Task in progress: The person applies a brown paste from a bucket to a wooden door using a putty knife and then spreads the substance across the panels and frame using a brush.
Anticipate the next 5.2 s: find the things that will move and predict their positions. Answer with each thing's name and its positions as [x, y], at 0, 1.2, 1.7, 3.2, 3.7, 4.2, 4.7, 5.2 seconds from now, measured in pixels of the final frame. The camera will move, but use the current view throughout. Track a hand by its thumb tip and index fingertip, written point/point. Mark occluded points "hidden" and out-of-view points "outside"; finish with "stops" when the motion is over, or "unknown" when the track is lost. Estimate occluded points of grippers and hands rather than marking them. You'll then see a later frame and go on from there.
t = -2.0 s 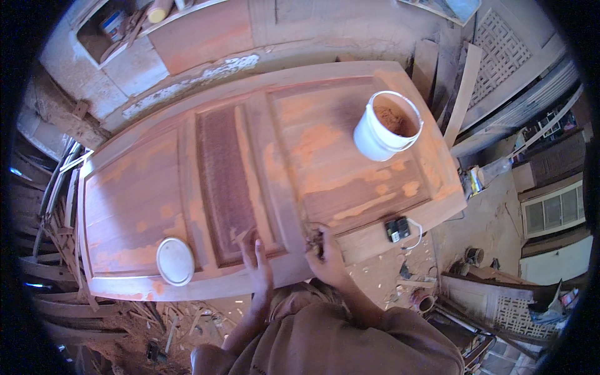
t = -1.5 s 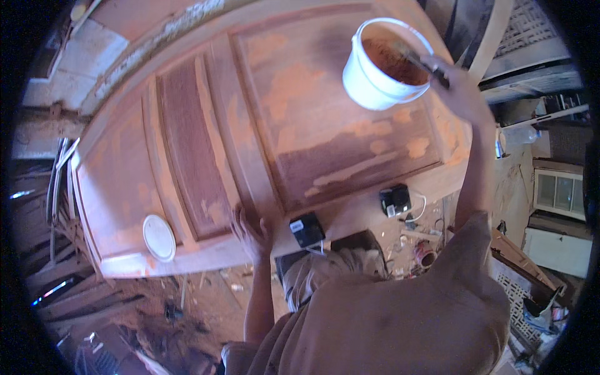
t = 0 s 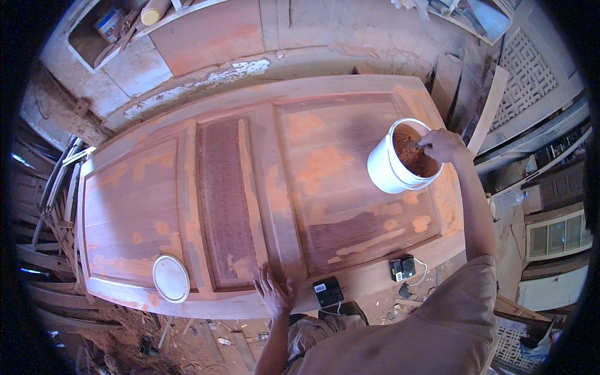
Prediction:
putty knife with dark handle: [416, 145] [423, 147] [436, 154] [435, 150] [430, 152] [428, 158] [431, 168] [434, 197]
left hand: [289, 280]/[267, 268] [302, 278]/[278, 265] stops
right hand: [429, 151]/[421, 146] [425, 143]/[427, 154] [438, 147]/[435, 155] [438, 149]/[438, 158] [437, 153]/[429, 158] [428, 168]/[438, 161] [435, 165]/[430, 162] [443, 185]/[439, 171]

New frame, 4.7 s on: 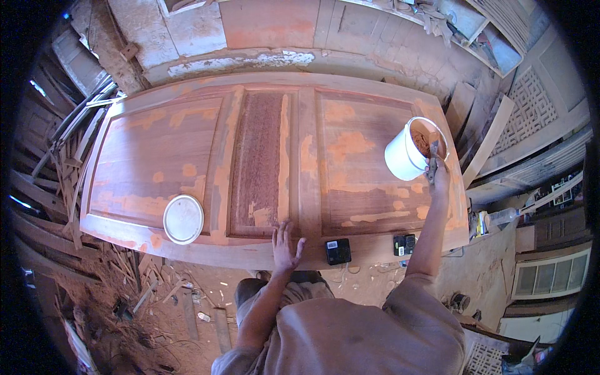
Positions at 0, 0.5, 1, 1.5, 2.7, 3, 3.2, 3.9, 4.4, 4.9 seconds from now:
putty knife with dark handle: [433, 160] [435, 174] [335, 189] [236, 188] [235, 198] [205, 196] [182, 192] [153, 187] [140, 190] [111, 181]
round white bucket lid: [183, 219] [183, 219] [183, 219] [183, 219] [175, 218] [157, 215] [150, 209] [145, 211] stops
left hand: [303, 239]/[289, 223] [263, 262]/[258, 251] [239, 289]/[235, 281] [174, 261]/[172, 253] [161, 217]/[159, 214] [146, 216]/[144, 211] [145, 214]/[141, 205] [138, 238]/[129, 229] [112, 230]/[111, 232] [83, 188]/[81, 187]
right hand: [437, 157]/[433, 155] [443, 165]/[440, 154] [350, 171]/[342, 166] [239, 167]/[229, 159] [247, 176]/[232, 169] [214, 176]/[203, 174] [186, 172]/[178, 166] [155, 168]/[146, 168] [142, 175]/[135, 174] [113, 171]/[108, 175]

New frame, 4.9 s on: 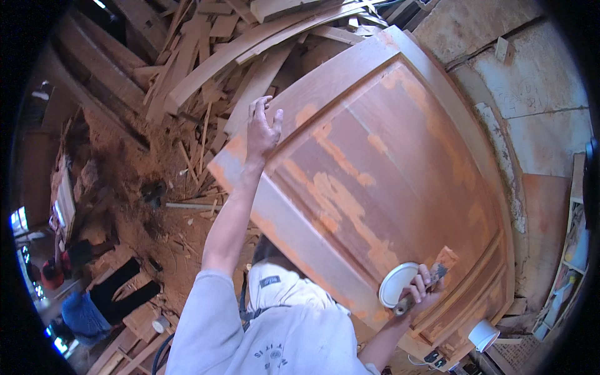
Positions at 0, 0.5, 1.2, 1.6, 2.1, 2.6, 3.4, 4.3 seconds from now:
putty knife with dark handle: [428, 279] [408, 211] [409, 179] [335, 148] [330, 145] [357, 157] [332, 140] [330, 139]
left hand: [280, 112]/[270, 100] [299, 96]/[283, 93] [307, 99]/[286, 96] [310, 99]/[288, 95] stops
right hand: [444, 278]/[436, 276] [426, 210]/[414, 203] [418, 170]/[408, 168] [338, 159]/[337, 134] [334, 155]/[331, 133] [345, 149]/[347, 137] [335, 150]/[332, 132] [336, 151]/[332, 133]

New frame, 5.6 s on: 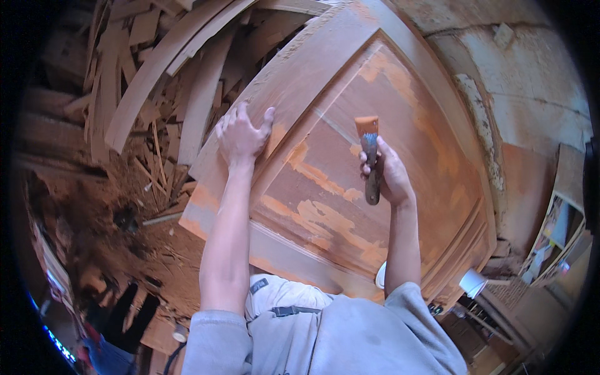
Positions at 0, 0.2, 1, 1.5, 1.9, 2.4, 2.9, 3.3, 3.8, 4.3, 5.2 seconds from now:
putty knife with dark handle: [370, 157] [390, 138] [396, 125] [397, 83] [376, 62] [373, 60] [385, 59] [379, 56] [409, 63] [393, 48] [390, 48]
left hand: [273, 110]/[245, 106] [271, 111]/[241, 104] [264, 124]/[235, 112] [263, 124]/[230, 113] [265, 122]/[237, 111] [266, 120]/[239, 109] [268, 119]/[239, 108] [268, 119]/[238, 109] [270, 117]/[241, 107] stops
right hand: [380, 137]/[365, 141] [392, 119]/[385, 111] [415, 116]/[398, 117] [400, 81]/[396, 74] [378, 68]/[377, 53] [375, 66]/[374, 54] [388, 63]/[385, 56] [381, 61]/[379, 51] [403, 51]/[401, 58] [397, 51]/[398, 50] [396, 50]/[398, 49]

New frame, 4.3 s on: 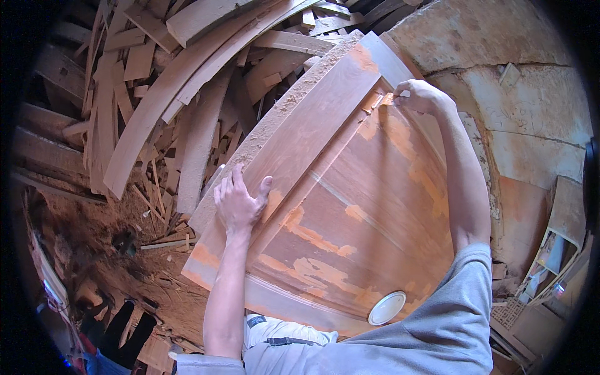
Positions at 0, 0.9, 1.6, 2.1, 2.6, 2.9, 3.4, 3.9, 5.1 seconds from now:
putty knife with dark handle: [394, 97] [391, 97] [382, 107] [381, 110] [398, 105] [397, 100] [394, 98] [390, 96] [392, 101]
right hand: [398, 102]/[399, 99] [397, 100]/[399, 97] [388, 111]/[389, 107] [380, 116]/[380, 107] [397, 110]/[399, 102] [396, 107]/[398, 99] stops

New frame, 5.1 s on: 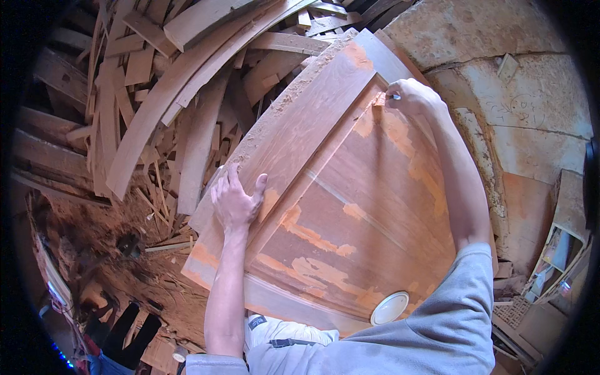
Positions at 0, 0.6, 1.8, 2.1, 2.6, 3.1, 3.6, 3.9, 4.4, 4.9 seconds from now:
putty knife with dark handle: [387, 97] [381, 92] [388, 96] [381, 108] [391, 98] [387, 97] [387, 116] [370, 212] [371, 296] [383, 315]
left hand: [264, 175]/[233, 164] [264, 177]/[233, 164] [265, 177]/[234, 166] [264, 177]/[235, 165] [265, 177]/[234, 164] [266, 177]/[233, 165] [261, 175]/[232, 164] [257, 170]/[230, 160] [252, 175]/[227, 161] [390, 251]/[391, 238]
right hand: [389, 105]/[391, 96] [385, 98]/[393, 90] [385, 101]/[387, 93] [377, 113]/[381, 105] [389, 104]/[395, 96] [386, 104]/[388, 96] [379, 122]/[385, 110] [363, 216]/[372, 201] [374, 289]/[372, 288] [388, 309]/[386, 310]

